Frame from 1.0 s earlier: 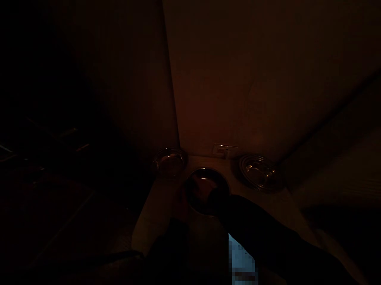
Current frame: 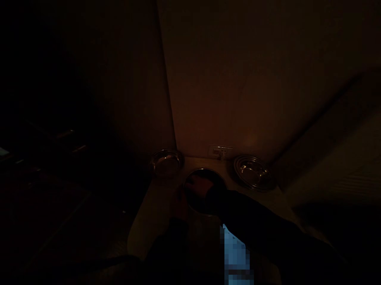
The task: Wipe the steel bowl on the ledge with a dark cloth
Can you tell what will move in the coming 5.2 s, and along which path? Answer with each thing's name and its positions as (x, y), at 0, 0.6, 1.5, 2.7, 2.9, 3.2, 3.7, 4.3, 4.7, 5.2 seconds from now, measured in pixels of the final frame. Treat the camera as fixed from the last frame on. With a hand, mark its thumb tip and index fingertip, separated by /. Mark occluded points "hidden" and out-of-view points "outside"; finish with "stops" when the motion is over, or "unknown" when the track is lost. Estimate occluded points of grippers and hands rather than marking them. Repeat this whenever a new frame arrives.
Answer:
round steel bowl: (204, 191) (202, 191) (197, 190) (212, 193) (212, 193) (212, 193) (212, 193) (203, 189) (206, 189) (210, 198)
dark cloth: (193, 192) (199, 185) (218, 186) (233, 195) (235, 197) (239, 200) (245, 197) (251, 201) (250, 205) (256, 211)
left hand: (182, 188)/(183, 184) (181, 188)/(183, 183) (175, 189)/(172, 184) (218, 185)/(211, 174) (228, 199)/(220, 178) (230, 201)/(226, 186) (226, 196)/(227, 191) (202, 214)/(207, 207) (206, 214)/(211, 207) (208, 219)/(215, 210)
right hand: (194, 186)/(187, 183) (202, 181)/(197, 175) (224, 181)/(226, 174) (240, 194)/(239, 192) (240, 195)/(237, 191) (245, 198)/(244, 179) (248, 203)/(243, 182) (256, 206)/(251, 189) (253, 209)/(248, 191) (259, 215)/(253, 195)

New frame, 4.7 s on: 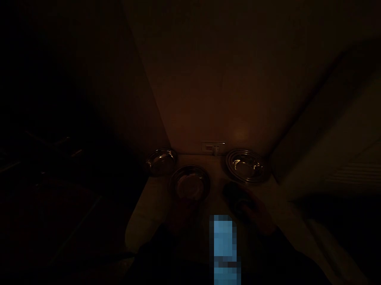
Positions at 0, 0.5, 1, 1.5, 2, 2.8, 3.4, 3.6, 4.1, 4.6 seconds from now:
round steel bowl: (190, 184) (192, 192) (189, 204) (186, 207) (195, 217) (196, 234) (194, 232) (195, 232) (191, 235) (194, 239)
dark cloth: (238, 199) (241, 204) (239, 204) (226, 199) (205, 197) (208, 194) (207, 199) (204, 201) (201, 207) (204, 202)
left hand: (195, 208)/(201, 202) (196, 213)/(204, 204) (197, 211)/(205, 198) (183, 198)/(188, 192) (191, 203)/(196, 196) (191, 212)/(196, 202) (190, 216)/(195, 205) (191, 214)/(196, 205) stops
right hand: (239, 202)/(236, 185) (244, 207)/(239, 188) (243, 208)/(239, 188) (229, 206)/(226, 185) (205, 220)/(199, 195) (208, 213)/(199, 192) (208, 219)/(200, 196) (208, 223)/(199, 201) (205, 228)/(195, 208) (208, 223)/(199, 202)

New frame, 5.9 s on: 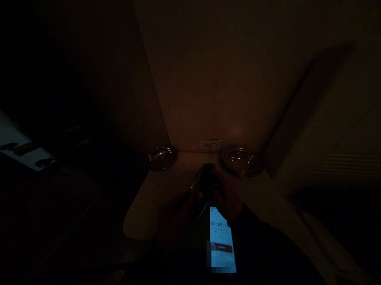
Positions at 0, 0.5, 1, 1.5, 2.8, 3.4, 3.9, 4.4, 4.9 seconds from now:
dark cloth: (208, 179) (211, 172) (205, 178) (201, 180) (206, 178) (203, 179) (207, 178) (215, 178) (212, 171)
left hand: (191, 194)/(192, 195) (194, 187)/(195, 185) (193, 191)/(194, 190) (191, 187)/(194, 188) (192, 184)/(196, 182) (194, 187)/(195, 185) (193, 187)/(196, 186) (184, 183)/(186, 186) (175, 181)/(181, 183)
right hand: (208, 201)/(202, 180) (210, 184)/(204, 173) (209, 193)/(202, 181) (204, 192)/(197, 180) (206, 190)/(200, 178) (206, 189)/(201, 175) (212, 186)/(206, 174) (215, 180)/(209, 171) (215, 179)/(209, 170)

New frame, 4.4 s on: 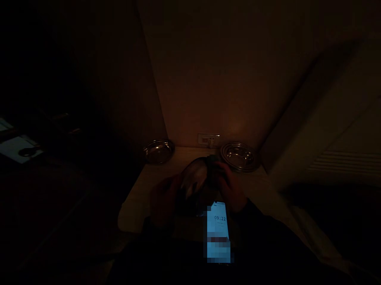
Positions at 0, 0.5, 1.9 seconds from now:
dark cloth: (215, 170) (212, 163) (216, 168)
left hand: (183, 175)/(184, 178) (174, 172)/(179, 175) (176, 176)/(177, 173)

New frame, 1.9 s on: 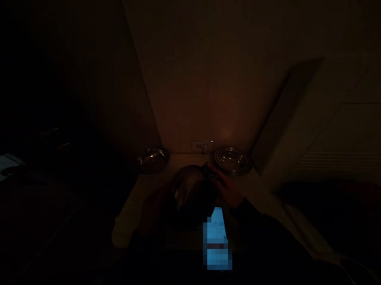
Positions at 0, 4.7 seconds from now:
dark cloth: (210, 174) (216, 188)
right hand: (209, 178)/(204, 166) (217, 188)/(213, 173)

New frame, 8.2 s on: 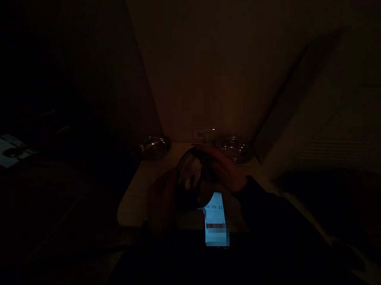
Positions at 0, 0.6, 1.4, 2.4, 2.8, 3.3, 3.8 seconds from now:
dark cloth: (208, 163) (207, 163) (198, 167) (204, 170) (203, 175) (204, 168) (204, 169)
left hand: (179, 169)/(184, 170) (180, 171)/(186, 172) (173, 171)/(185, 174) (172, 175)/(182, 176) (175, 176)/(182, 175) (180, 178)/(182, 172) unknown
right hand: (206, 169)/(190, 155) (205, 171)/(192, 155) (201, 191)/(189, 170) (203, 187)/(196, 165) (204, 189)/(198, 167) (202, 186)/(196, 163) (203, 186)/(195, 165)

